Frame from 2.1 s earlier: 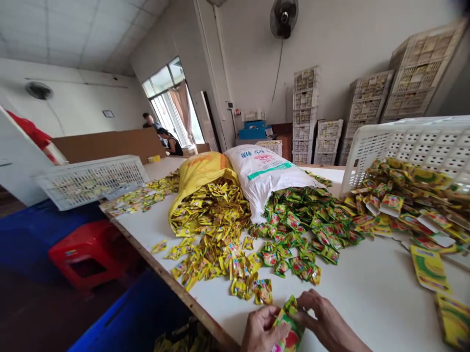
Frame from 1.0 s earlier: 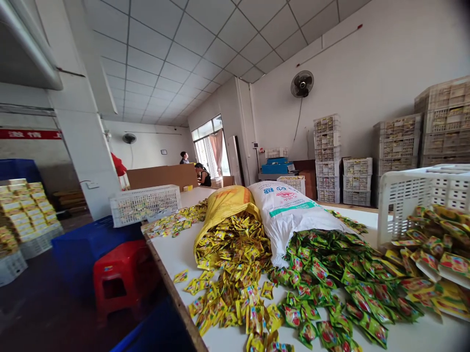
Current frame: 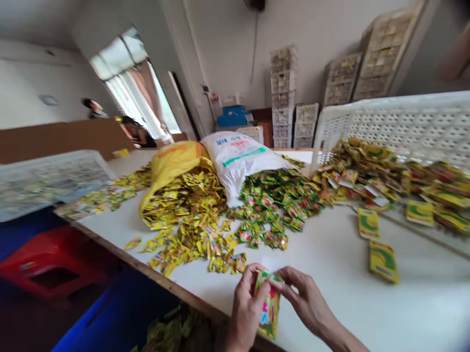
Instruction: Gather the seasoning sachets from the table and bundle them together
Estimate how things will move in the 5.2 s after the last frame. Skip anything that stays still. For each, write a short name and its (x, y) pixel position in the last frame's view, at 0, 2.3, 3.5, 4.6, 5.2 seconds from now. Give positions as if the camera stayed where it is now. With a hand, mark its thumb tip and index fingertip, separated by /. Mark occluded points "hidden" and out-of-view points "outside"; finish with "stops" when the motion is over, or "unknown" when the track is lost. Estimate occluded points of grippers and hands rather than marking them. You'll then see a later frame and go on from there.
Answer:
small yellow-green carton: (383, 261) (325, 258) (269, 297) (274, 299) (269, 299)
green and yellow sachet bundle: hidden (335, 288) (289, 262) (288, 270) (279, 275)
left hand: (271, 280)/(266, 276) (272, 285)/(269, 281) (277, 285)/(275, 273) (282, 284)/(282, 274) (278, 284)/(276, 275)
right hand: (273, 282)/(275, 292) (325, 266)/(320, 263) (293, 263)/(299, 267) (290, 266)/(298, 272) (303, 275)/(305, 267)

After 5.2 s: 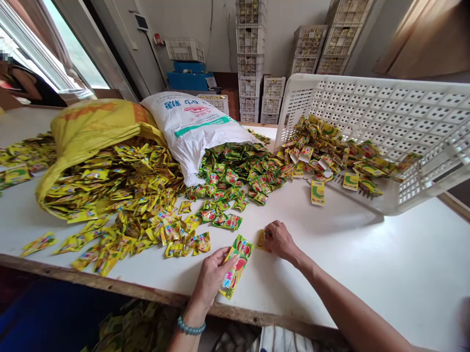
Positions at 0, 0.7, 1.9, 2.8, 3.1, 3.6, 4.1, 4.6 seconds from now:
small yellow-green carton: (232, 273) (237, 273) (234, 275) (237, 281) (233, 282) (182, 303) hidden hidden
yellow seasoning sachet: hidden hidden hidden hidden hidden hidden (201, 237) (219, 245)
left hand: (241, 256)/(240, 247) (243, 259)/(243, 247) (236, 258)/(229, 244) (238, 262)/(232, 251) (233, 258)/(230, 250) (186, 276)/(182, 266) (210, 248)/(217, 236) (211, 243)/(214, 240)
right hand: (265, 242)/(267, 234) (245, 246)/(251, 249) (242, 256)/(239, 257) (243, 253)/(239, 256) (243, 262)/(235, 257) (210, 264)/(201, 262) (245, 240)/(234, 238) (240, 236)/(246, 233)

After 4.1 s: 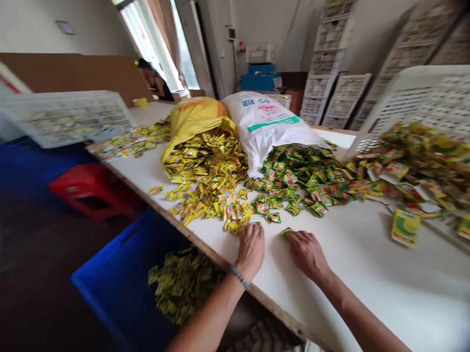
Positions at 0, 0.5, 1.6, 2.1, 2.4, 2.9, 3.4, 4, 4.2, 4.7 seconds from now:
small yellow-green carton: hidden hidden hidden (428, 171) (398, 194) (336, 265) (336, 265) (310, 269) (311, 268) (311, 278)
small yellow-green carton: (405, 227) (405, 227) (405, 227) (405, 227) (388, 238) (403, 274) stops
green seasoning sachet: (287, 234) (295, 243) hidden hidden hidden (319, 254) (346, 256) (345, 252) (333, 253) (325, 253)
yellow seasoning sachet: (255, 225) (272, 238) hidden hidden hidden hidden hidden hidden hidden hidden
right hand: (295, 244)/(283, 237) (299, 239)/(303, 237) unknown

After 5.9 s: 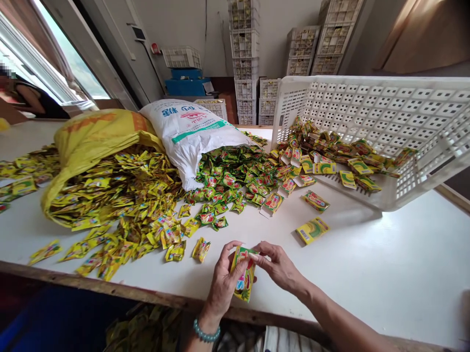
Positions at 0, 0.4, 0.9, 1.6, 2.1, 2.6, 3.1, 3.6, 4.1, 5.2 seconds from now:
small yellow-green carton: (243, 274) (244, 277) (248, 278) (244, 281) (238, 288) hidden hidden hidden hidden hidden
small yellow-green carton: (272, 204) (272, 204) (272, 204) (272, 204) (272, 204) (270, 202) (257, 274) stops
yellow seasoning sachet: (201, 249) (201, 249) (201, 249) (201, 249) (201, 249) (201, 249) (221, 246) (221, 247) (215, 249) hidden
green seasoning sachet: hidden hidden hidden hidden hidden hidden hidden (218, 224) (225, 244) (225, 245)
left hand: (246, 259)/(239, 245) (244, 257)/(235, 245) (249, 260)/(249, 248) (244, 260)/(244, 247) (240, 258)/(238, 242) (177, 282)/(176, 273) (223, 250)/(219, 239) (218, 250)/(214, 243) (217, 241)/(217, 245) (214, 245)/(217, 246)
right hand: (249, 256)/(247, 261) (247, 252)/(246, 257) (251, 251)/(252, 257) (253, 258)/(248, 263) (239, 268)/(233, 257) (271, 206)/(263, 200) (252, 246)/(254, 246) (221, 229)/(219, 223) (219, 237)/(225, 240) (216, 241)/(224, 243)

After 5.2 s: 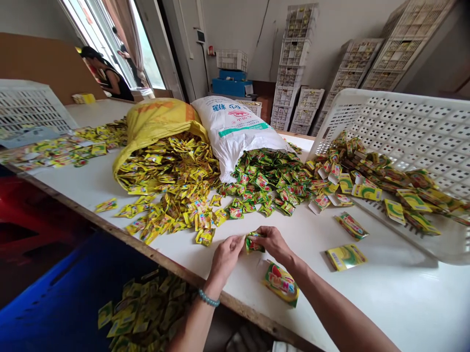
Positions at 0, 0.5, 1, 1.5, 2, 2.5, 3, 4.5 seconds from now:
yellow seasoning sachet: hidden (260, 258) (276, 250) (285, 260) (309, 266) (300, 282) hidden hidden
green seasoning sachet: (254, 242) (266, 253) (276, 242) (283, 248) (312, 261) (301, 272) (296, 257) hidden
left hand: (244, 239)/(245, 241) (260, 240)/(259, 253) (277, 245)/(272, 243) (284, 253)/(278, 247) (273, 275)/(264, 285) (282, 268)/(275, 263) (293, 286)/(289, 271) (295, 289)/(288, 277)
right hand: (248, 236)/(254, 241) (261, 246)/(269, 253) (276, 236)/(286, 249) (284, 242)/(288, 256) (303, 255)/(305, 264) (298, 265)/(300, 275) (289, 254)/(291, 258) (288, 275)/(291, 278)

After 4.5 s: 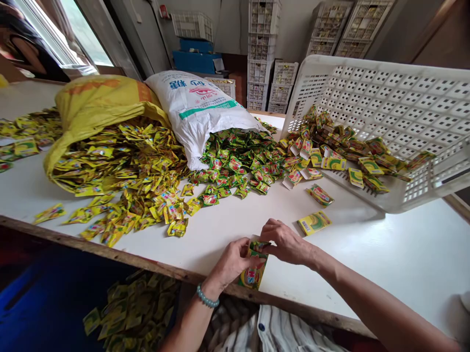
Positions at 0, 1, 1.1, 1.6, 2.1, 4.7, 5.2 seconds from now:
left hand: (265, 260)/(260, 251) (247, 258)/(246, 248) (247, 257)/(246, 248) (249, 257)/(241, 243) (248, 257)/(242, 242) unknown
right hand: (259, 249)/(262, 251) (254, 252)/(251, 254) (252, 251)/(251, 243) (248, 246)/(252, 248) (251, 244)/(251, 255) (298, 158)/(296, 157) (281, 147)/(284, 139)

